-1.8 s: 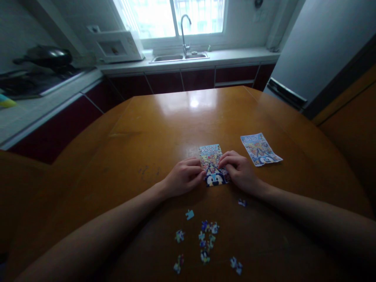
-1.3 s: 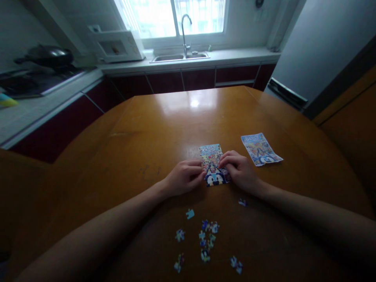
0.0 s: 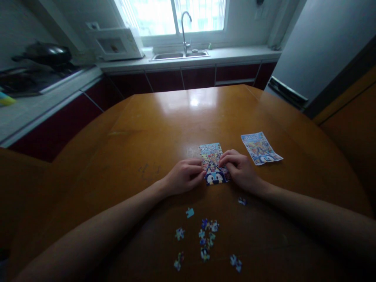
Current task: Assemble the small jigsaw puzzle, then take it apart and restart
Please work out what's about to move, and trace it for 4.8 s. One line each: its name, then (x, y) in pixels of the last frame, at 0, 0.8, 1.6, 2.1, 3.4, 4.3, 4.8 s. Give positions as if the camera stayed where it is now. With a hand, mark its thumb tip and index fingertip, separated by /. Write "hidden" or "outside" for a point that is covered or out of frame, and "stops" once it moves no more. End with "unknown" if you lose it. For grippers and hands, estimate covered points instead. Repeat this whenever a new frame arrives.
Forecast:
light blue jigsaw piece: (190, 212) (190, 212) (190, 213) (198, 155) (198, 144) (196, 148) (196, 148)
left hand: (206, 173)/(197, 183) (208, 182)/(202, 189) (191, 216)/(195, 214) (198, 157)/(199, 153) (198, 143)/(199, 141) (198, 149)/(198, 147) (198, 149)/(198, 147)

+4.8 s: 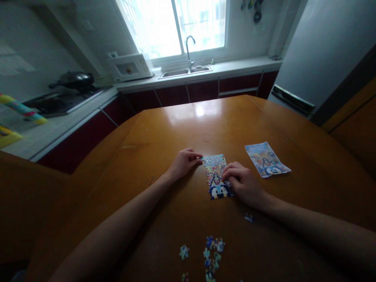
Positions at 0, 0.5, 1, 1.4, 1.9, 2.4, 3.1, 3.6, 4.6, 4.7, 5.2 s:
pale blue patterned jigsaw piece: (207, 253) (207, 253) (207, 253) (207, 253) (207, 253) (207, 253) (207, 253) (207, 253) (207, 253) (207, 253) (200, 216)
left hand: (203, 161)/(203, 158) (200, 157)/(203, 160) (197, 159)/(206, 164) (195, 156)/(204, 159) (200, 158)/(206, 162) (199, 157)/(205, 157) (199, 156)/(205, 155) (198, 155)/(203, 156) (192, 207)/(192, 213) (195, 214)/(191, 213) (199, 207)/(202, 211)

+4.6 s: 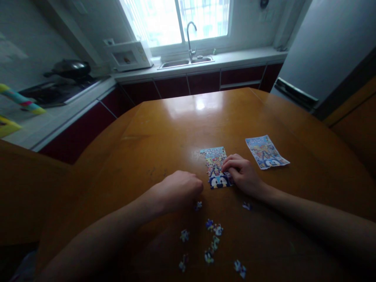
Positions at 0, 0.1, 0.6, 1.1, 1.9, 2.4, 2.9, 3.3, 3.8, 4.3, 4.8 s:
pale blue patterned jigsaw piece: (199, 205) (199, 205) (199, 203) (193, 199) (194, 199) (199, 168) (200, 150) (202, 152) stops
left hand: (192, 195)/(192, 201) (195, 202)/(191, 201) (198, 195)/(201, 200) (193, 187)/(194, 192) (194, 190)/(197, 196) (198, 173)/(198, 178) (199, 148)/(201, 148) (201, 150)/(202, 151) (204, 152)/(203, 154) (200, 154)/(204, 156) (195, 151)/(202, 155)
right hand: (227, 167)/(223, 175) (228, 167)/(223, 175) (228, 167)/(223, 175) (228, 167)/(223, 174) (228, 166)/(223, 174) (227, 167)/(223, 175) (229, 171)/(223, 178) (216, 151)/(208, 152) (214, 155)/(205, 155) stops

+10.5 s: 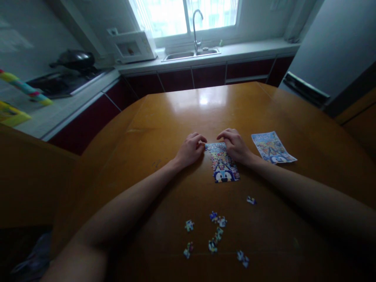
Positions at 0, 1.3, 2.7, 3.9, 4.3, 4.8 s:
left hand: (202, 144)/(206, 144) (201, 144)/(208, 150) (198, 144)/(202, 146) (200, 145)/(203, 147) (216, 171)/(222, 175) (224, 208)/(216, 213)
right hand: (224, 137)/(217, 141) (217, 149)/(209, 151) (224, 137)/(217, 140) stops

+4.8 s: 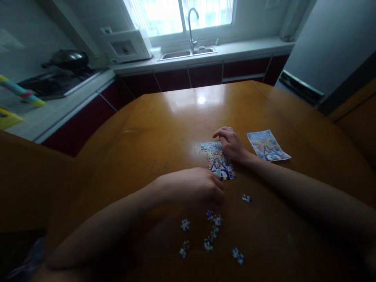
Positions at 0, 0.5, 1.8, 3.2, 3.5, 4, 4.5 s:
pale green multicolored jigsaw piece: (185, 225) (185, 225) (185, 225) (190, 192) (202, 156) (203, 149) (204, 151)
left hand: (219, 207)/(211, 211) (192, 141)/(186, 147) (202, 198)/(205, 202) (189, 193)/(187, 193) (204, 157)/(203, 154) (203, 148)/(202, 148) (204, 150)/(204, 151)

